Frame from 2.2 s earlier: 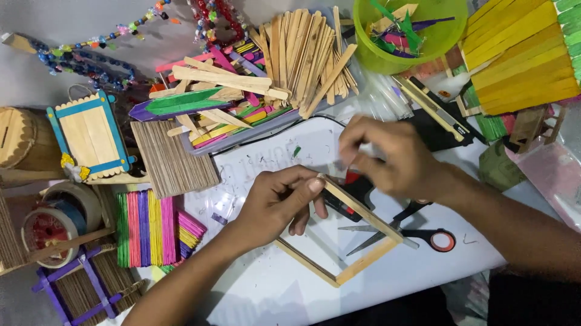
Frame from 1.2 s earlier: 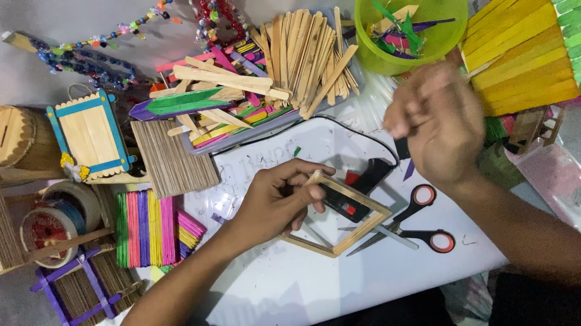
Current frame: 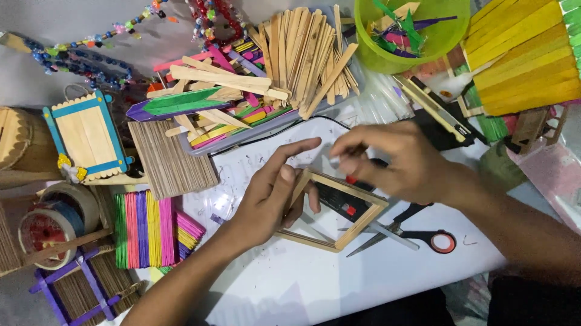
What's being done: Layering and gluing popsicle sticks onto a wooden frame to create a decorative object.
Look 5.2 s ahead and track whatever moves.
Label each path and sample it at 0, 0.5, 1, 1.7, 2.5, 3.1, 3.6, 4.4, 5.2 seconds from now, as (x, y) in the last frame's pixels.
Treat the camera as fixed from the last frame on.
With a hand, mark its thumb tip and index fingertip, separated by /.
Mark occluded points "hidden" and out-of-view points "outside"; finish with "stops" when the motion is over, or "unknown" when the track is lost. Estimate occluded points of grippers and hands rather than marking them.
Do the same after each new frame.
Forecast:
square popsicle stick frame: (327, 211) (327, 219) (318, 183) (347, 196) (329, 208) (319, 191) (314, 192) (283, 196) (305, 201)
black hot glue gun: (350, 197) (350, 197) (350, 197) (350, 197) (350, 197) (350, 197) (350, 197) (374, 181) (367, 148)
left hand: (289, 168)/(320, 141) (315, 186)/(325, 156) (267, 155)/(264, 153) (320, 188)/(314, 153) (310, 174)/(295, 177) (301, 161)/(287, 159) (295, 158)/(285, 146) (286, 160)/(279, 151) (308, 159)/(300, 159)
right hand: (343, 166)/(331, 155) (335, 164)/(328, 166) (348, 173)/(334, 154) (344, 166)/(334, 135) (339, 166)/(320, 155) (338, 168)/(316, 141) (345, 172)/(327, 153) (396, 181)/(365, 161) (365, 167)/(359, 142)

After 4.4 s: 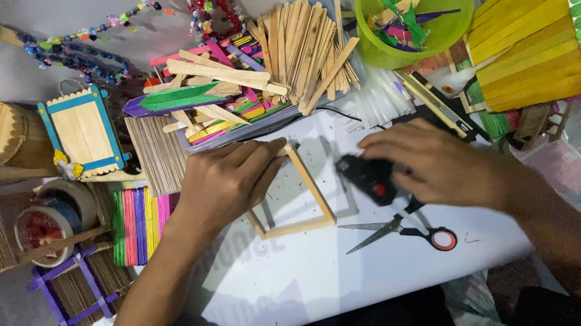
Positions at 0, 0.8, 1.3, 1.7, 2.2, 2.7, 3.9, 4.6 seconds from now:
square popsicle stick frame: (281, 192) (304, 198) (306, 196) (307, 194) (308, 195) (312, 192) stops
black hot glue gun: (374, 177) (368, 144) (368, 137) (370, 138) (370, 137) (372, 134) stops
left hand: (284, 156)/(277, 147) (307, 154)/(299, 155) (308, 160)/(307, 154) (310, 158)/(312, 152) (312, 160)/(311, 151) (316, 158)/(314, 150) (312, 155)/(312, 148) (312, 155)/(312, 148)
right hand: (396, 178)/(365, 157) (365, 163)/(358, 137) (371, 154)/(368, 142) (372, 151)/(373, 144) (374, 151)/(377, 143) (374, 149)/(378, 138) (376, 148)/(389, 144) (376, 150)/(385, 144)

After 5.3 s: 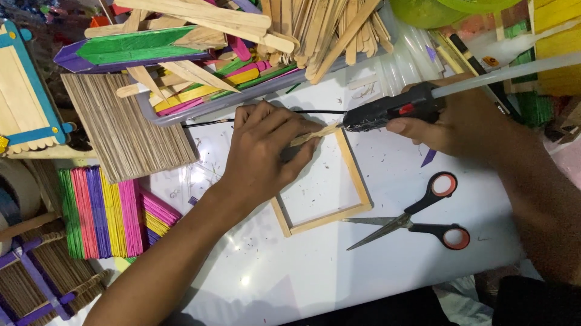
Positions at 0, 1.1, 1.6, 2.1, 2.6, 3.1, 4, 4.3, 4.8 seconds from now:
black hot glue gun: (395, 110) (397, 110) (394, 110) (393, 112) (394, 114) (412, 105) (402, 178) stops
right hand: (393, 130)/(403, 120) (393, 128)/(415, 133) (390, 131)/(400, 123) (385, 130)/(410, 132) (384, 137)/(401, 124) (407, 127)/(416, 126) (391, 205)/(406, 182) (388, 205)/(409, 177) (387, 206)/(415, 175)

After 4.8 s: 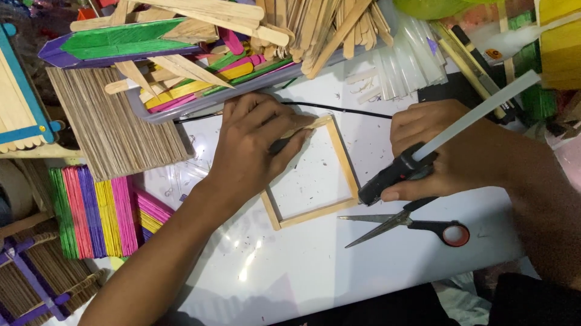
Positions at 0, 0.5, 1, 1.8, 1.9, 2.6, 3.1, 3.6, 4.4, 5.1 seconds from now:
square popsicle stick frame: (303, 173) (303, 173) (304, 173) (304, 173) (304, 174) (305, 222) (299, 223) (313, 202) (363, 182) (331, 143)
black hot glue gun: (398, 174) (399, 174) (400, 173) (402, 168) (404, 162) (413, 127) (357, 194) (368, 205) stops
plain wooden popsicle stick: hidden hidden hidden hidden hidden hidden hidden hidden (465, 32) (413, 107)
left hand: (309, 130)/(310, 119) (308, 130)/(310, 120) (308, 130)/(310, 120) (309, 130)/(310, 121) (308, 130)/(308, 122) (319, 177)/(324, 174) (278, 166)/(265, 140) (300, 145)/(298, 129) (298, 151)/(320, 121) (247, 136)/(266, 132)
right hand: (385, 204)/(414, 173) (386, 204)/(412, 171) (383, 201)/(422, 173) (387, 193)/(420, 170) (391, 182)/(422, 162) (408, 122)/(406, 113) (392, 186)/(338, 166) (392, 68)/(397, 37) (535, 118)/outside (507, 97)/(527, 72)

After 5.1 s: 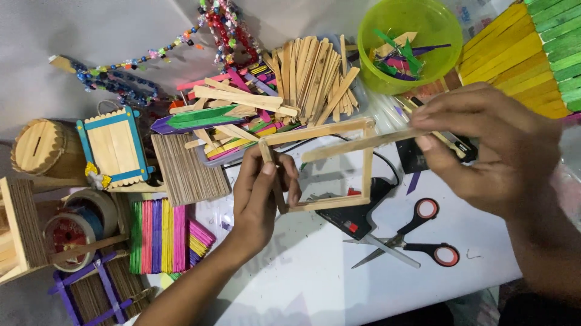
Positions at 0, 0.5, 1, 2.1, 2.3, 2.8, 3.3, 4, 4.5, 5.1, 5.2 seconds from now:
square popsicle stick frame: (321, 168) (324, 179) (322, 181) (320, 182) stops
plain wooden popsicle stick: (365, 144) (326, 146) (323, 147) (321, 150) (321, 151) stops
left hand: (272, 164)/(282, 163) (278, 166)/(282, 131) (281, 168)/(287, 147) (276, 167)/(288, 150) (274, 165)/(287, 151) stops
right hand: (415, 136)/(416, 122) (374, 145)/(366, 133) (369, 146)/(362, 134) (364, 145)/(357, 138) (364, 147)/(356, 140) (359, 152)/(357, 142) (358, 153)/(357, 142) (367, 165)/(362, 132) (368, 160)/(366, 135) (375, 154)/(366, 139) (374, 153)/(367, 140)

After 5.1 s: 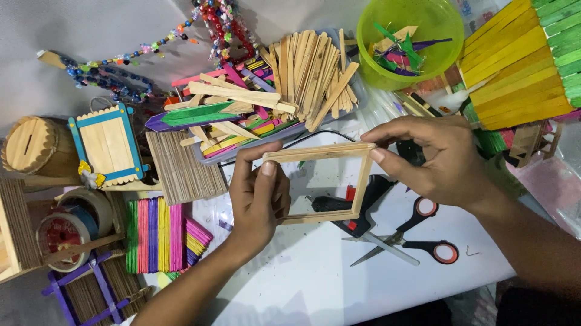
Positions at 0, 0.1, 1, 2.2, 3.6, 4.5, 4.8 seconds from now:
square popsicle stick frame: (318, 184) (318, 184) (325, 178) (328, 180) (334, 181) (316, 181) (291, 166)
plain wooden popsicle stick: (319, 152) (319, 152) (324, 144) (325, 149) (329, 147) (290, 138) (264, 122)
left hand: (269, 164)/(280, 149) (270, 164)/(281, 148) (273, 157)/(284, 164) (276, 161)/(279, 160) (277, 161)/(280, 161) (286, 155)/(281, 143) (268, 142)/(259, 122)
right hand: (375, 152)/(366, 136) (374, 150)/(367, 138) (379, 140)/(369, 126) (378, 144)/(373, 138) (381, 140)/(373, 132) (442, 145)/(449, 159) (379, 170)/(371, 153)

